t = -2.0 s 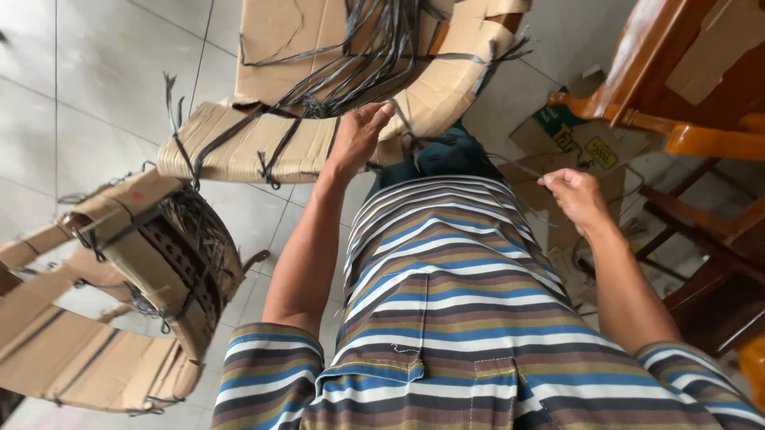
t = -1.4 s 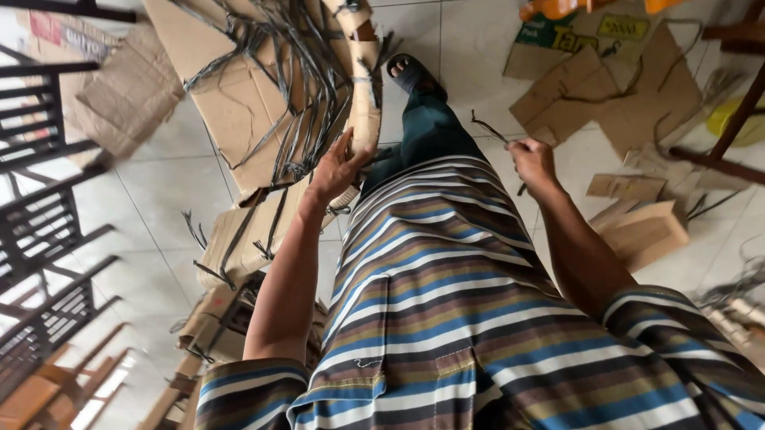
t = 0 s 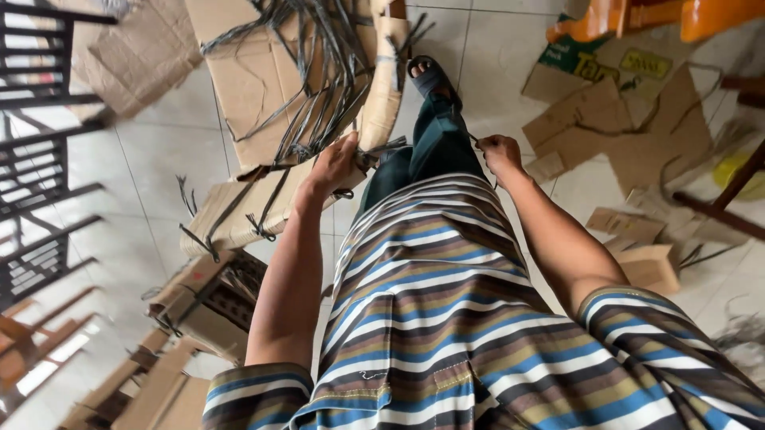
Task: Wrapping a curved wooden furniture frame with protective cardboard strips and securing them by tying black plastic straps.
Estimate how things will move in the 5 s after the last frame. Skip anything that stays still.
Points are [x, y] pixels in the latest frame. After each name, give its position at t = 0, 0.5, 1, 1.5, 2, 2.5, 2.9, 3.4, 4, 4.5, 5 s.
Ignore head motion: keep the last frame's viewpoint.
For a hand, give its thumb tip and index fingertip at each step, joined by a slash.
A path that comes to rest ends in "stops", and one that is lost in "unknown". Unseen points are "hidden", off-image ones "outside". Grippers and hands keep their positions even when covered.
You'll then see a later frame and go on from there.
short black plastic strap: [477, 142] [424, 119] [378, 99] [369, 88] [347, 70] [377, 109] [389, 108] [391, 95] [397, 90] [382, 93] [375, 95]
left hand: [365, 134]/[369, 134] [360, 118]/[361, 121] [376, 91]/[382, 113] [347, 54]/[359, 59] [349, 73]/[357, 77] [353, 97]/[361, 100] [394, 95]/[398, 90] [393, 104]/[393, 114] [389, 88]/[389, 92] [381, 77]/[381, 98] [355, 68]/[356, 60]
right hand: [480, 140]/[479, 143] [431, 123]/[433, 135] [424, 125]/[428, 132] [429, 123]/[433, 135] [446, 105]/[448, 112] [420, 126]/[428, 131] [391, 112]/[397, 112] [394, 64]/[392, 55] [411, 81]/[409, 82] [382, 100]/[378, 69] [384, 99]/[387, 100]

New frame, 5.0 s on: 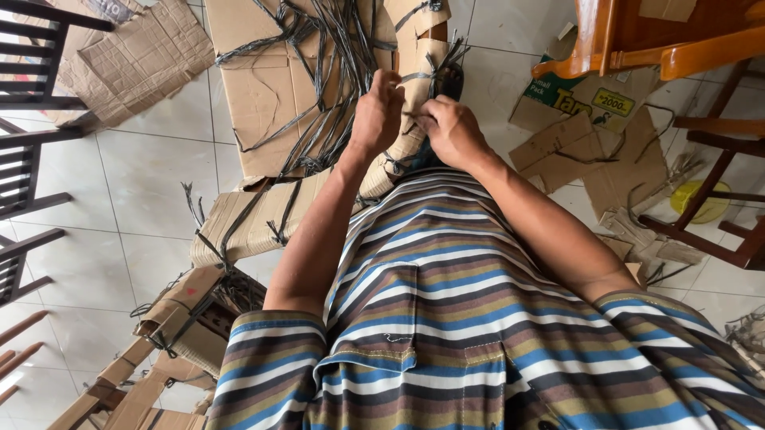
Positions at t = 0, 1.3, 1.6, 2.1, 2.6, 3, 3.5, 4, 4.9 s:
left hand: [399, 89]/[399, 83] [424, 128]/[425, 116] [422, 118]/[418, 124] [421, 104]/[414, 113] [416, 118]/[401, 81] [418, 121]/[403, 94] [412, 117]/[402, 95] [417, 121]/[417, 122] [409, 125]/[406, 127]
right hand: [419, 119]/[420, 120] [430, 112]/[434, 121] [428, 108]/[421, 99] [422, 114]/[427, 113] [422, 110]/[428, 109] [423, 108]/[422, 106] [422, 115]/[423, 115] [424, 111]/[422, 111] [438, 119]/[439, 122]

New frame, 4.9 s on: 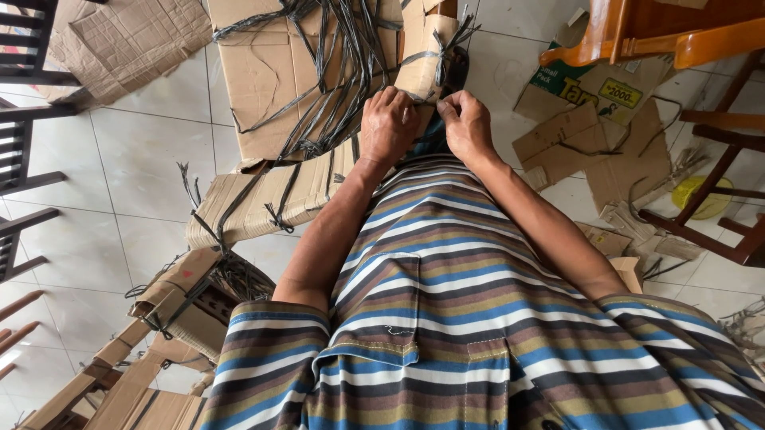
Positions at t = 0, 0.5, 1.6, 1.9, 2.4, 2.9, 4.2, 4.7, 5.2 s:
short black plastic strap: [427, 103] [433, 102] [375, 97] stops
long black plastic strap: hidden hidden hidden hidden hidden hidden [253, 135] [320, 147] [313, 133]
left hand: [412, 107]/[408, 108] [430, 106]/[418, 98] [376, 169]/[358, 151] [328, 181]/[318, 173] [310, 169]/[303, 164] [304, 168]/[303, 169] [301, 163]/[296, 171] [284, 149]/[300, 149] [298, 157]/[309, 137]
right hand: [441, 102]/[443, 105] [443, 101]/[442, 106] [501, 168]/[510, 165] [488, 154]/[500, 155] [468, 146]/[472, 147] [324, 64]/[326, 62] [320, 141]/[300, 141] [362, 151]/[350, 150] [327, 129]/[316, 133]

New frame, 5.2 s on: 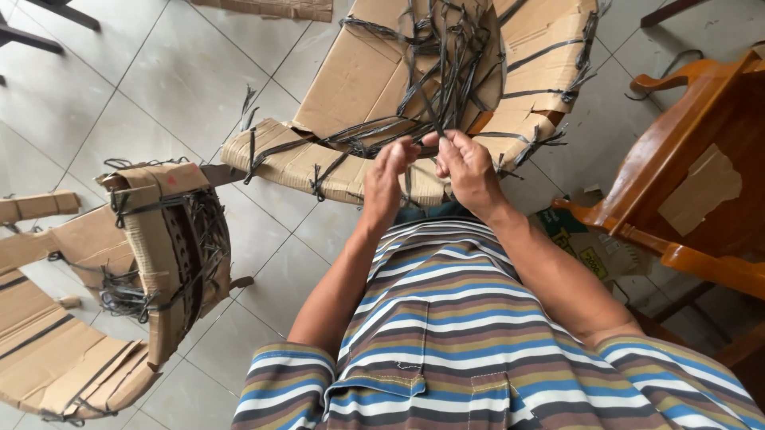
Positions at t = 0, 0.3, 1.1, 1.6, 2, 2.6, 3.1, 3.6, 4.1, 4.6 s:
long black plastic strap: [424, 137] [408, 156] [444, 137] [427, 122] [404, 110] [388, 133] [371, 147] [376, 150] [431, 169] [532, 193]
left hand: [400, 147]/[413, 139] [400, 123]/[418, 139] [444, 162]/[445, 168] [424, 125]/[423, 100] [315, 82]/[330, 78] [151, 117]/[168, 99] [131, 119]/[132, 103] [131, 120]/[137, 115] [172, 135]/[179, 130] [361, 201]/[355, 203]
right hand: [442, 142]/[426, 139] [434, 167]/[427, 161] [450, 114]/[442, 110] [442, 128]/[433, 125] [472, 144]/[460, 142] [611, 149]/[605, 168] [609, 172]/[607, 179] [632, 162]/[620, 173] [653, 166]/[634, 193] [756, 178]/[724, 199]

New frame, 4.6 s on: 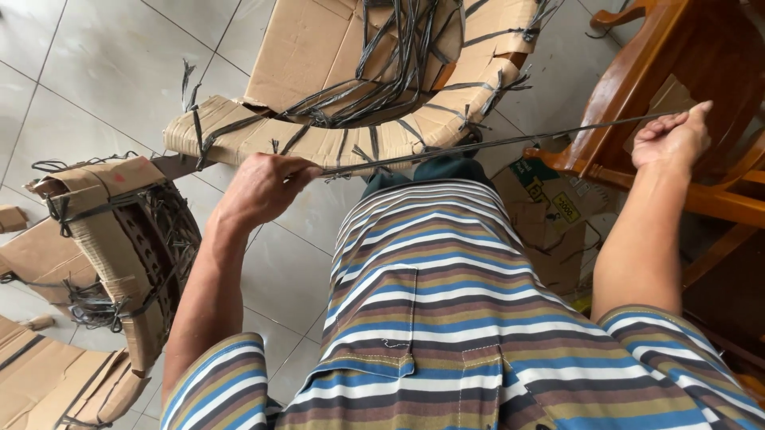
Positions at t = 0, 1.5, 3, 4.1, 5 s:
long black plastic strap: [496, 142] [664, 126] [648, 133] [626, 121] [577, 72]
left hand: [319, 173]/[314, 176] [529, 133]/[529, 135] [579, 97]/[566, 99] [600, 115]/[600, 110] [527, 102]/[526, 105]
right hand: [710, 100]/[681, 125] outside [756, 155]/[727, 170] [656, 125]/[649, 140] [624, 48]/[620, 54]

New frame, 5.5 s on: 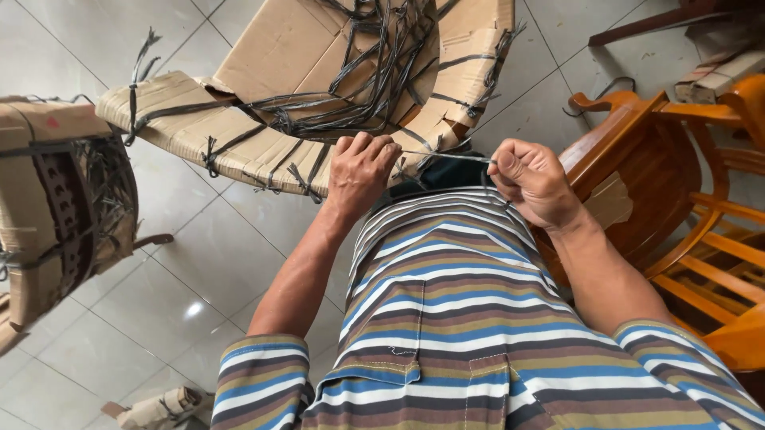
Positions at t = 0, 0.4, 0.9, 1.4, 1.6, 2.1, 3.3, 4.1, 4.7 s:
long black plastic strap: [454, 156] [513, 72] outside [547, 31] [510, 37] [421, 52] outside outside [499, 14]
left hand: [397, 147]/[394, 154] [430, 98]/[422, 111] [448, 55]/[443, 63] [426, 61]/[437, 77] [445, 31]/[451, 58] [391, 51]/[398, 53] [531, 12]/[529, 10] [538, 0]/[531, 17] [504, 6]/[500, 34]
right hand: [500, 152]/[491, 171] [582, 47]/[571, 60] outside [493, 41]/[493, 50] [476, 37]/[477, 47] [480, 38]/[477, 51] outside/[552, 11] outside [539, 16]/outside

